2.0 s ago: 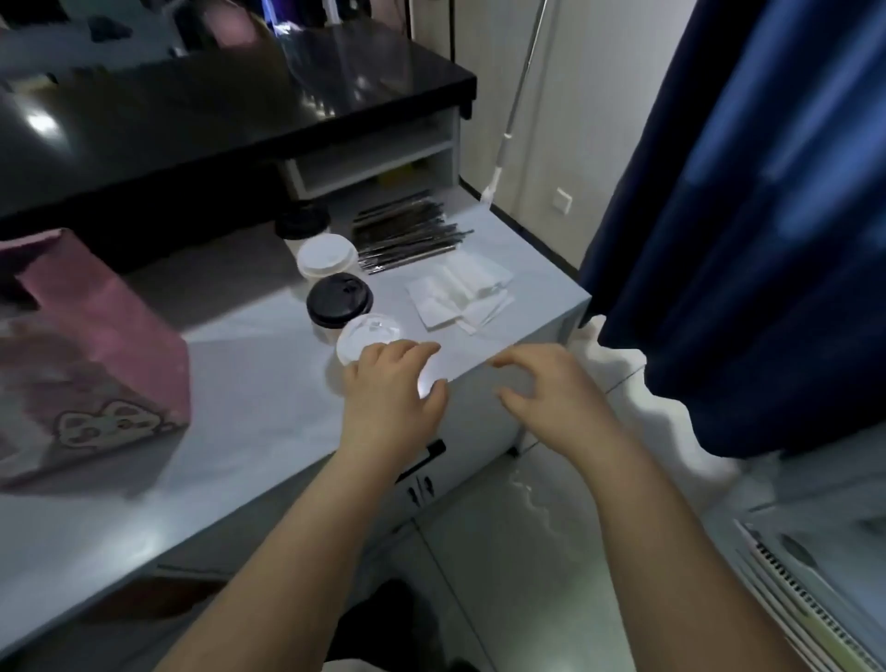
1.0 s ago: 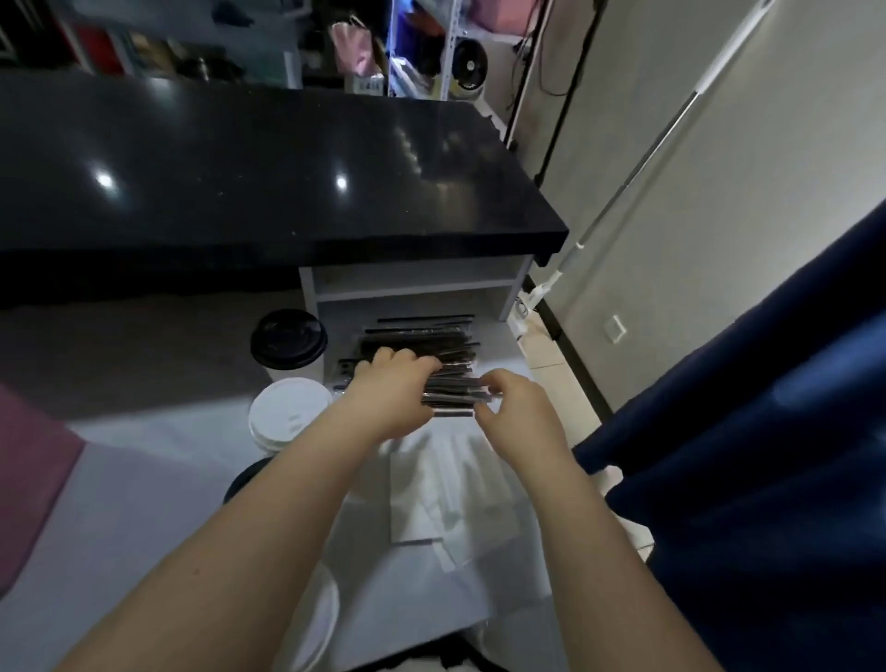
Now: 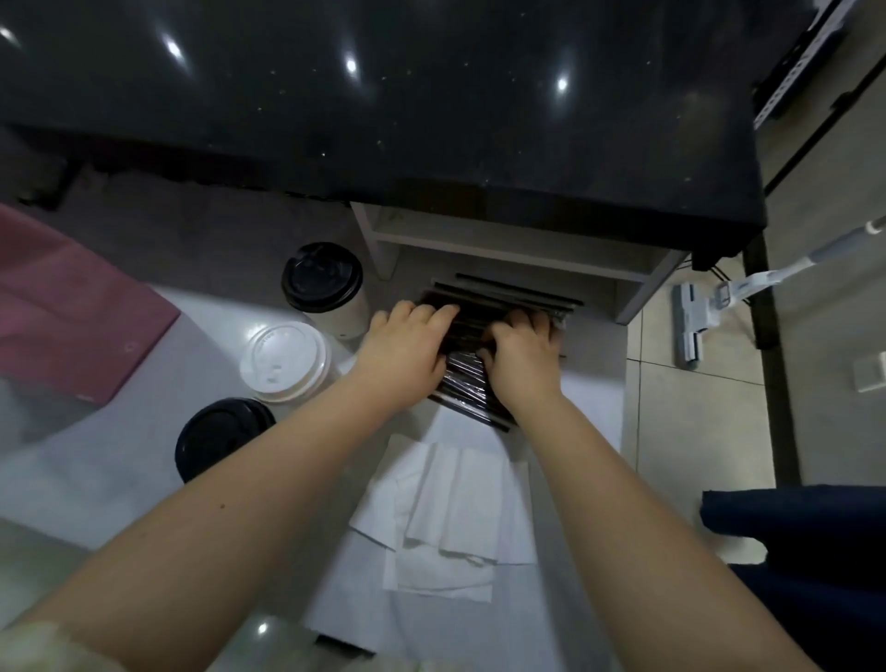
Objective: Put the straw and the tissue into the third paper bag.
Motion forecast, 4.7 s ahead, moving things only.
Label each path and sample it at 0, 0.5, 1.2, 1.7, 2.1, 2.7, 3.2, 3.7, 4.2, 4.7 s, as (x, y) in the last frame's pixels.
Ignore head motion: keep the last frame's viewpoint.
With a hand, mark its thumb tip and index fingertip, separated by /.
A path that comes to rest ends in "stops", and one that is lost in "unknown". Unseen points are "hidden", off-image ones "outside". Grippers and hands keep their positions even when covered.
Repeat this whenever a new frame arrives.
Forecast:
black wrapped straws: hidden (470, 325) (149, 392) outside outside outside hidden hidden hidden hidden
left hand: (443, 351)/(451, 299) (419, 334)/(423, 271) (36, 412)/(6, 325) outside outside outside outside outside (184, 482)/(235, 454) (398, 476)/(444, 461)
right hand: (484, 350)/(490, 339) (523, 344)/(510, 324) (197, 421)/(197, 436) outside outside outside outside outside (215, 573)/(245, 528) (452, 507)/(496, 493)

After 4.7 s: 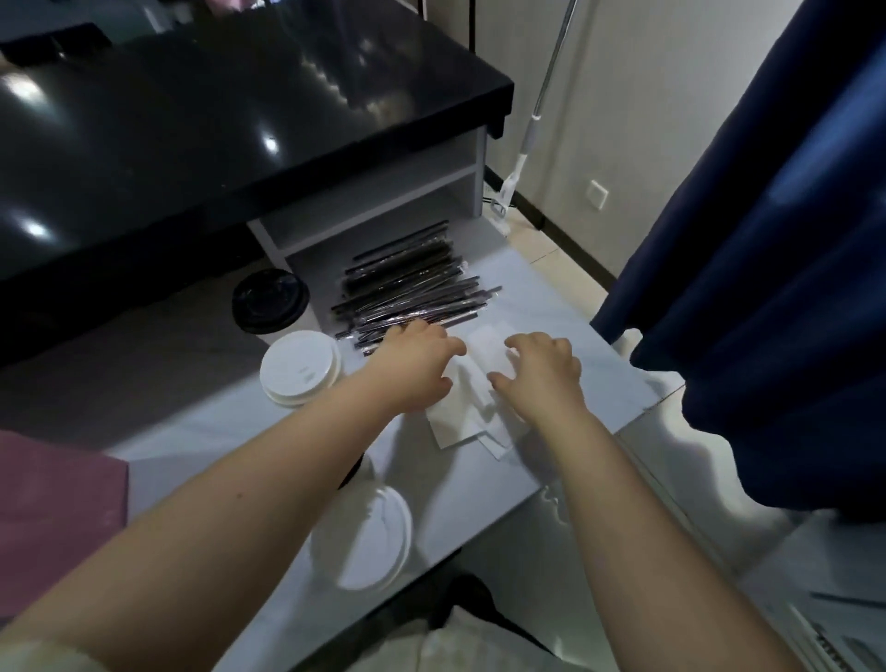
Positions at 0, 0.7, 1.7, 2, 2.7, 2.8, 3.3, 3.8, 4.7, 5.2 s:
white folded tissue: (489, 360) (480, 369) (135, 284) outside outside outside hidden hidden hidden hidden
pink cat-print paper bag: (58, 513) (58, 513) (58, 513) (58, 513) (58, 513) (58, 513) (185, 442) (187, 457) (175, 448) (170, 467)
left hand: (448, 376)/(464, 345) (441, 352)/(449, 318) (36, 336)/(52, 268) outside outside outside outside outside outside outside
right hand: (493, 369)/(507, 342) (484, 367)/(491, 363) (113, 276)/(120, 229) outside outside outside outside outside outside outside

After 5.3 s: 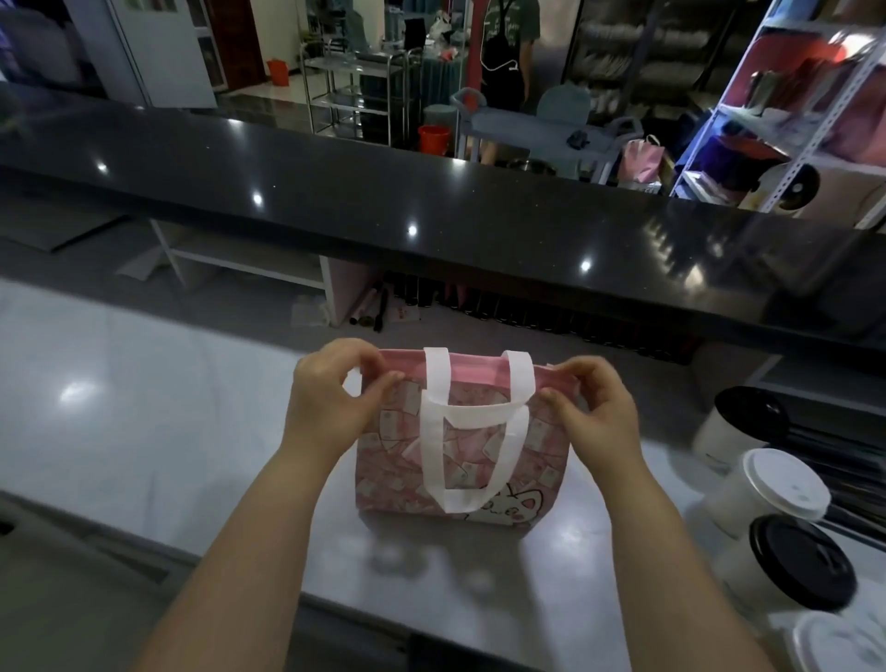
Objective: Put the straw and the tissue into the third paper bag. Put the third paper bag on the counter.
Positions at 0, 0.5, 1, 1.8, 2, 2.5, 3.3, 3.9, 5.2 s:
pink cat-print paper bag: (464, 438) (461, 435) (466, 441) (464, 442) (461, 428) (465, 404) (456, 409) (438, 395) outside
left hand: (403, 373)/(389, 362) (375, 359)/(386, 354) (469, 366)/(475, 367) (426, 376)/(418, 363) (422, 340)/(421, 342) (379, 376)/(375, 359) (372, 441)/(369, 428) (354, 453)/(353, 446) outside
right hand: (541, 392)/(554, 370) (558, 377)/(548, 374) (505, 377)/(489, 379) (542, 385)/(521, 375) (555, 372)/(527, 362) (560, 396)/(569, 384) (526, 455)/(539, 442) (516, 457)/(521, 451) outside

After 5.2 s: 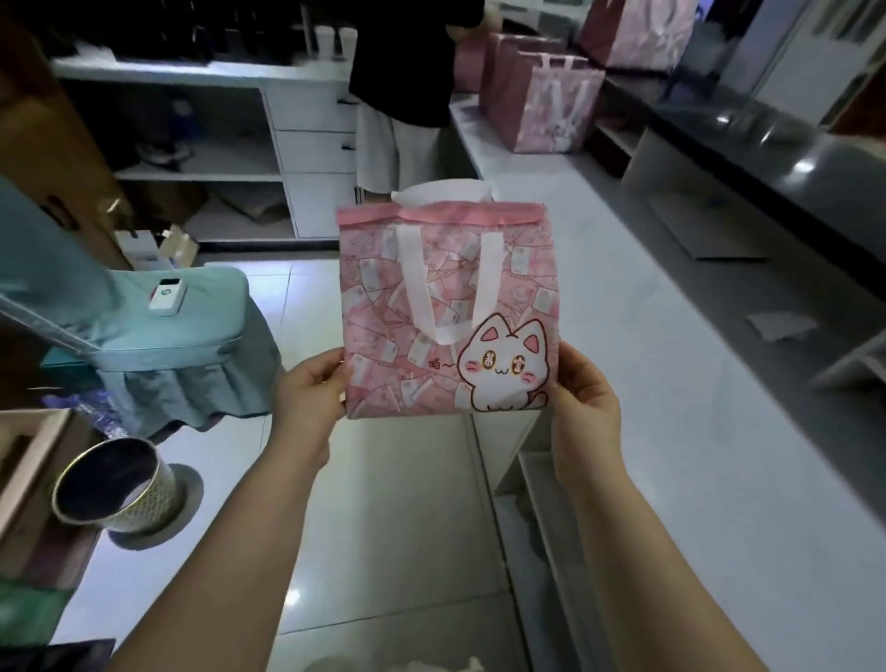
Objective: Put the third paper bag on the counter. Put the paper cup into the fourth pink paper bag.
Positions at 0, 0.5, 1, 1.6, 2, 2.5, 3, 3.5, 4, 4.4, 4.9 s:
pink cat-print paper bag: (448, 309) (425, 221) (420, 114) (493, 19) outside (661, 18) (662, 33) stops
left hand: (352, 362)/(359, 347) (364, 264)/(369, 251) (371, 161)/(378, 144) (448, 42)/(452, 37) (552, 5)/outside (628, 39)/(626, 32) (631, 27)/(645, 1) (619, 36)/(619, 32) (582, 51)/(591, 47) (536, 75)/(536, 73) (510, 101)/(512, 93)
right hand: (540, 373)/(546, 344) (493, 264)/(496, 245) (469, 149)/(472, 132) (518, 48)/(532, 35) (615, 10)/outside (617, 53)/(658, 32) (629, 46)/(669, 32) (639, 55)/(649, 41) (590, 79)/(593, 73) (571, 96)/(572, 92) (557, 125)/(564, 116)

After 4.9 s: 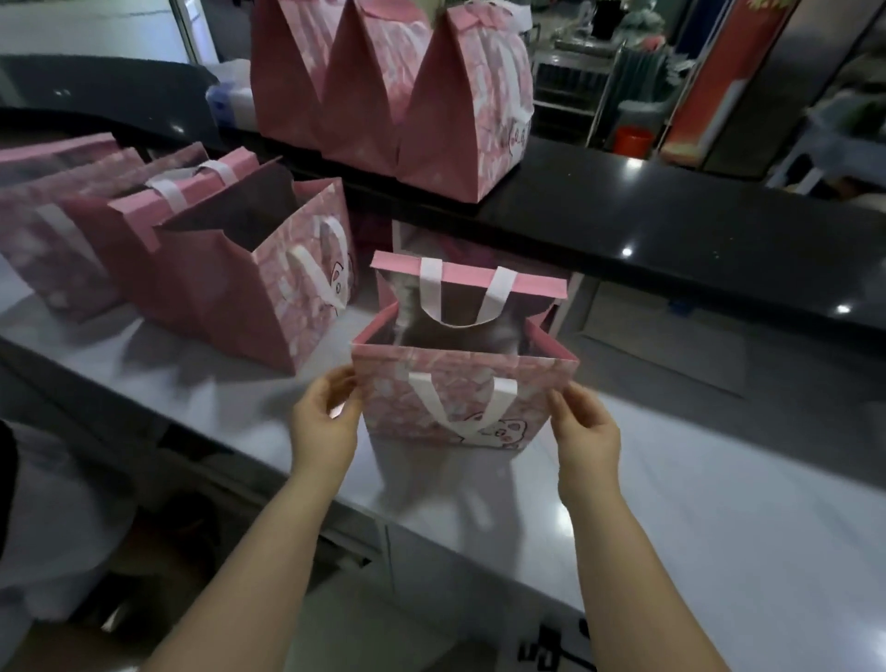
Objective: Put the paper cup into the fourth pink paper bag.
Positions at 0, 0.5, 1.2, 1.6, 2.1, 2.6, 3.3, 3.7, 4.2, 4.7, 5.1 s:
pink cat-print paper bag: (461, 367) (477, 452) hidden hidden hidden hidden outside outside outside outside outside
left hand: (366, 386)/(362, 370) (391, 419)/(393, 412) outside unknown
right hand: (547, 396)/(555, 377) (596, 507)/(606, 494) unknown

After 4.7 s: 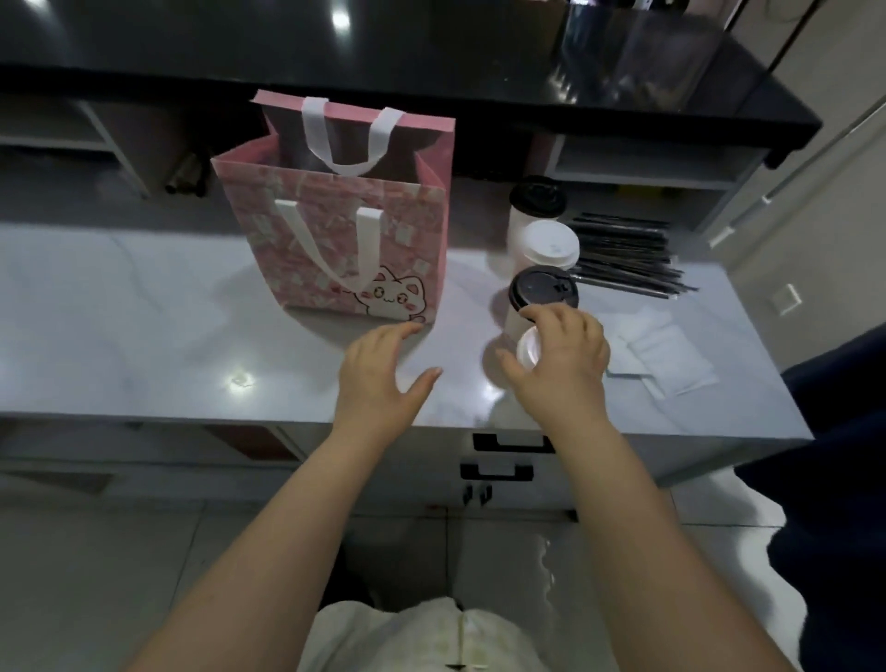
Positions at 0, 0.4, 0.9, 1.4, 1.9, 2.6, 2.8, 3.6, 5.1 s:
pink cat-print paper bag: (346, 222) (346, 222) (346, 222) (346, 222) (316, 227) (317, 219) (315, 217) (323, 221) (330, 191)
brown paper cup with white lid: (533, 351) (537, 374) (525, 264) (361, 34) (301, 142) (318, 205) (313, 213) (306, 219) hidden
left hand: (437, 369)/(417, 328) (496, 379)/(486, 335) (410, 259)/(411, 214) (263, 113)/(291, 99) (282, 189)/(296, 111) (260, 244)/(284, 103) (260, 244)/(283, 101) (275, 212)/(277, 99) (529, 255)/(539, 229)
right hand: (505, 349)/(523, 313) (519, 399)/(530, 350) (505, 287)/(539, 217) (339, 65)/outside (278, 170)/(302, 90) (305, 234)/(330, 164) (306, 240)/(319, 177) (288, 236)/(308, 179) (511, 315)/(547, 262)

